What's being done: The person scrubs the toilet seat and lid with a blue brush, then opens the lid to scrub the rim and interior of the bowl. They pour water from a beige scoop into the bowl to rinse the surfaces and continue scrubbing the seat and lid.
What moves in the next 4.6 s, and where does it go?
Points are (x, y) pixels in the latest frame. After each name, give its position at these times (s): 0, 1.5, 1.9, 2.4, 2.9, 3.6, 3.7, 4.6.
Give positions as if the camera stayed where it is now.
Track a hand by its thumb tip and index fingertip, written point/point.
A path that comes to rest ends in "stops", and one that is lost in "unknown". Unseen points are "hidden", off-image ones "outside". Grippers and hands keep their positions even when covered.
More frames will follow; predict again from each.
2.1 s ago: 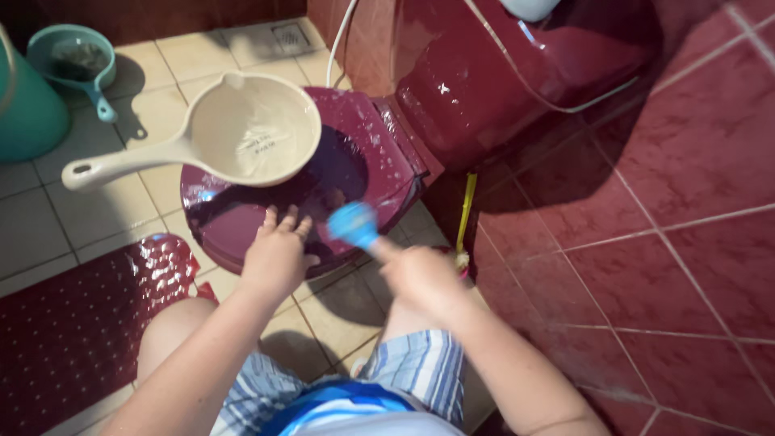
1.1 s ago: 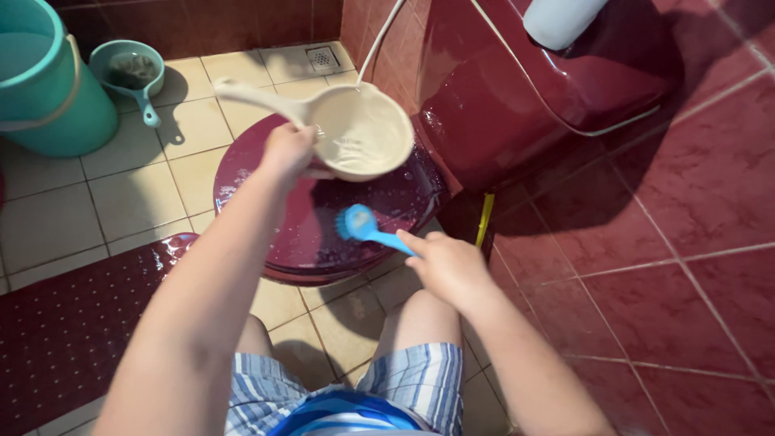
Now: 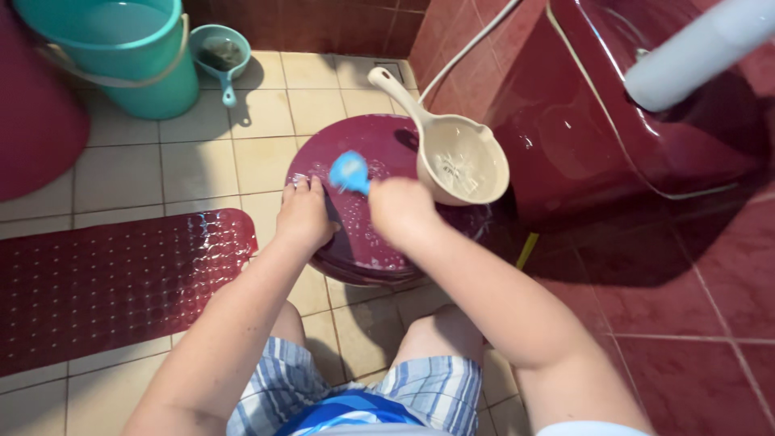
blue scrub brush: (358, 180) (339, 208) (363, 253) (393, 286) (420, 293) (505, 265) (502, 269) (426, 307)
left hand: (336, 228)/(311, 174) (264, 181)/(279, 184) (282, 198)/(291, 189) (360, 255)/(374, 229) (371, 281)/(368, 229) (373, 290)/(370, 239) (373, 291)/(370, 240) (376, 275)/(384, 227)
right hand: (383, 196)/(384, 199) (367, 217)/(362, 212) (403, 274)/(378, 255) (423, 319)/(413, 297) (445, 333)/(440, 311) (511, 294)/(513, 268) (516, 308)/(514, 284) (415, 323)/(435, 302)

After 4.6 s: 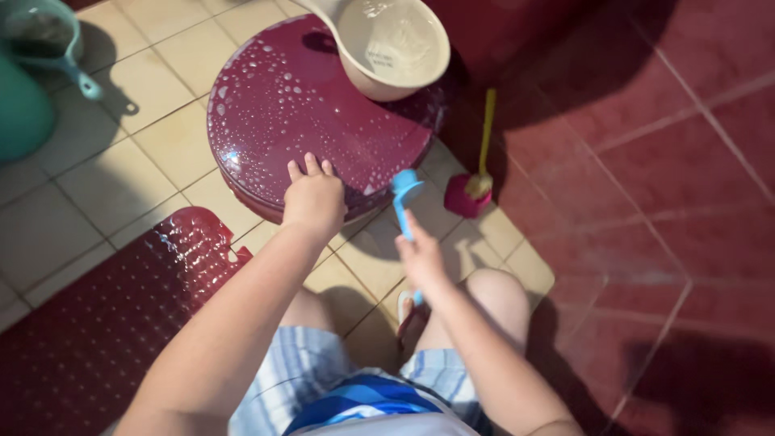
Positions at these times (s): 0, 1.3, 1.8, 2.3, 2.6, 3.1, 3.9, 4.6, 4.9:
blue scrub brush: (402, 212) (413, 180) (400, 209) (388, 217) (386, 216) (397, 226) (337, 248) (294, 254) (275, 254)
left hand: (341, 208)/(323, 160) (335, 202)/(310, 149) (332, 203)/(308, 151) (337, 204)/(313, 153) (336, 206)/(313, 155) (339, 205)/(327, 165) (332, 275)/(328, 268) (319, 285)/(304, 268) (295, 285)/(283, 268)
right hand: (400, 231)/(408, 203) (409, 200)/(419, 172) (403, 229)/(409, 202) (388, 238)/(389, 222) (383, 242)/(385, 220) (412, 250)/(407, 226) (348, 275)/(342, 242) (276, 156)/(261, 136) (276, 160)/(263, 139)

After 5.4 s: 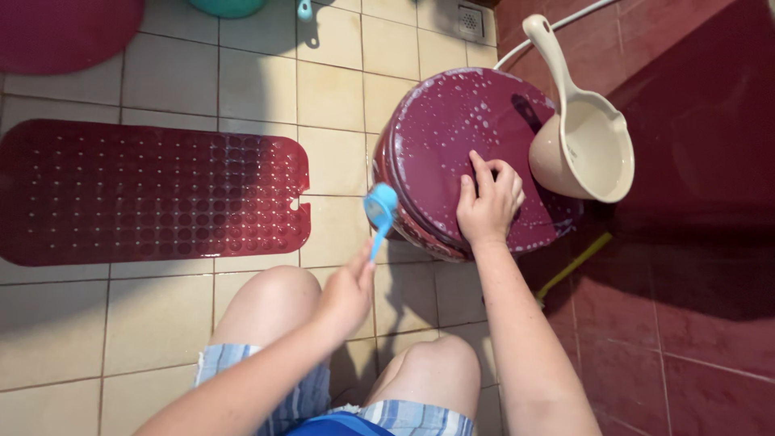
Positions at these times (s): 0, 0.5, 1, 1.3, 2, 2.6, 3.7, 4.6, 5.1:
blue scrub brush: (380, 226) (378, 237) (370, 200) (362, 164) (365, 204) (362, 158) (379, 233) (420, 301) (424, 300)
left hand: (370, 263)/(369, 240) (367, 271)/(371, 247) (363, 247)/(363, 214) (354, 198)/(357, 176) (354, 239)/(356, 214) (355, 186)/(356, 166) (379, 258)/(383, 268) (411, 316)/(420, 311) (440, 244)/(467, 222)
right hand: (463, 180)/(472, 155) (462, 177)/(474, 158) (410, 175)/(423, 138) (410, 174)/(426, 139) (406, 174)/(422, 136) (407, 172)/(423, 136) (404, 170)/(420, 133) (409, 352)/(429, 306) (410, 334)/(426, 300)

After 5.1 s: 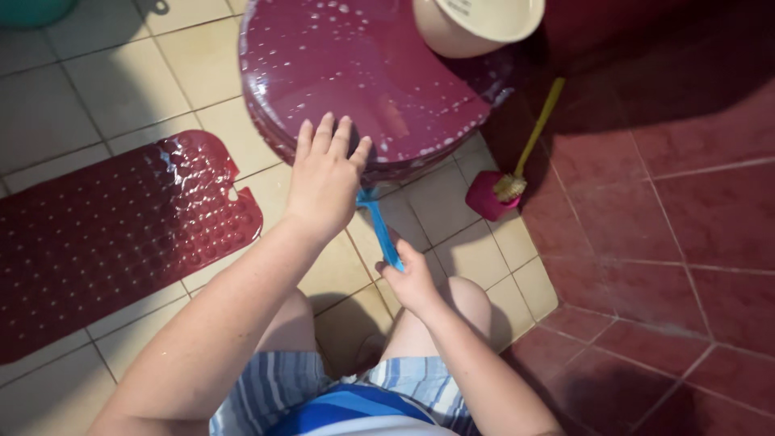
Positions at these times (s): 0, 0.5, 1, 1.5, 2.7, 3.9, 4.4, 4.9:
blue scrub brush: (379, 228) (395, 227) (424, 209) (404, 208) (369, 100) (328, 27) (355, 75) (398, 144)
left hand: (346, 171)/(366, 135) (363, 160)/(380, 125) (361, 158)/(378, 118) (362, 159)/(379, 119) (342, 183)/(327, 135) (315, 163)/(319, 126) (293, 177)/(248, 85) (325, 182)/(315, 92)
right hand: (377, 265)/(382, 226) (395, 268)/(406, 232) (423, 247)/(434, 209) (398, 236)/(408, 210) (399, 146)/(391, 125) (350, 60)/(342, 49) (380, 110)/(367, 99) (420, 187)/(401, 157)

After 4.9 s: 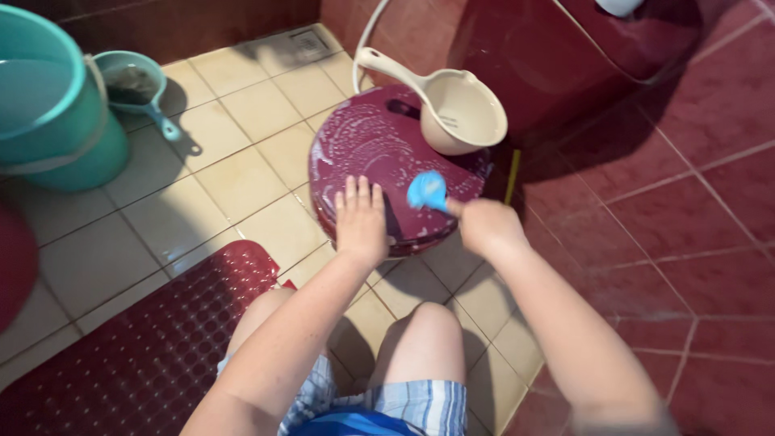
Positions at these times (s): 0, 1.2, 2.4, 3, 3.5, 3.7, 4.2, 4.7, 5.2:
blue scrub brush: (437, 199) (478, 155) (476, 169) (475, 162) (447, 138) (439, 123) (364, 159) (316, 155) (360, 173)
beige water scoop: (455, 108) (455, 108) (455, 108) (439, 100) (380, 80) (353, 88) (226, 194) (193, 283) (201, 319)
left hand: (390, 240)/(371, 182) (403, 242)/(387, 182) (421, 176)/(419, 154) (422, 134)/(420, 138) (359, 127)/(359, 129) (329, 143)/(334, 145) (221, 250)/(233, 240) (213, 316)/(216, 317) (228, 338)/(231, 345)
right hand: (462, 221)/(440, 207) (484, 172)/(479, 173) (486, 185)/(478, 180) (487, 187)/(472, 171) (472, 161)/(453, 149) (452, 143)/(444, 136) (401, 179)/(377, 174) (346, 168)/(333, 171) (392, 195)/(371, 184)

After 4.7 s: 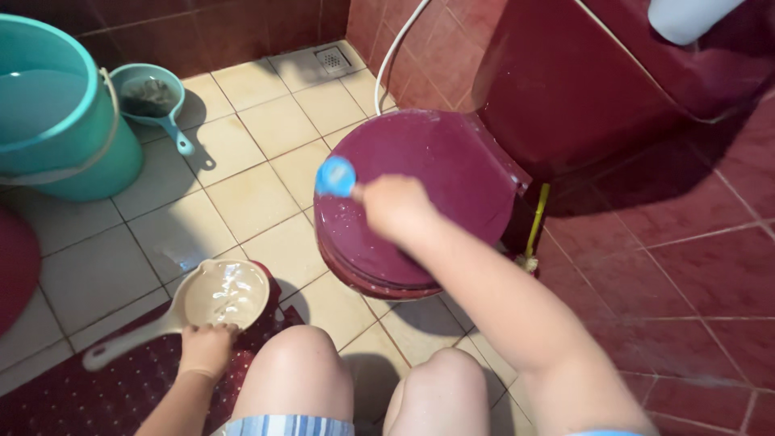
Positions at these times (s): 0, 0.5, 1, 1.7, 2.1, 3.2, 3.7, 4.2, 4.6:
blue scrub brush: (346, 184) (392, 207) (457, 247) (471, 251) (659, 122) (641, 99) (564, 144) (529, 119) (548, 36)
beige water scoop: (212, 302) (217, 338) (255, 304) stops
maroon toilet lid: (417, 197) (417, 197) (417, 197) (436, 183) (551, 91) (611, 55) stops
left hand: (229, 337)/(232, 337) (242, 359)/(244, 365) (347, 219)/(339, 219) (348, 174)/(352, 186) (535, 51)/(534, 20) (430, 242)/(417, 226) (434, 243)/(414, 229) stops
right hand: (377, 200)/(363, 201) (425, 233)/(402, 218) (484, 282)/(463, 253) (467, 286)/(491, 245) (622, 170)/(651, 146) (607, 119)/(655, 89) (552, 145)/(588, 120) (514, 128)/(537, 98) (533, 63)/(559, 33)

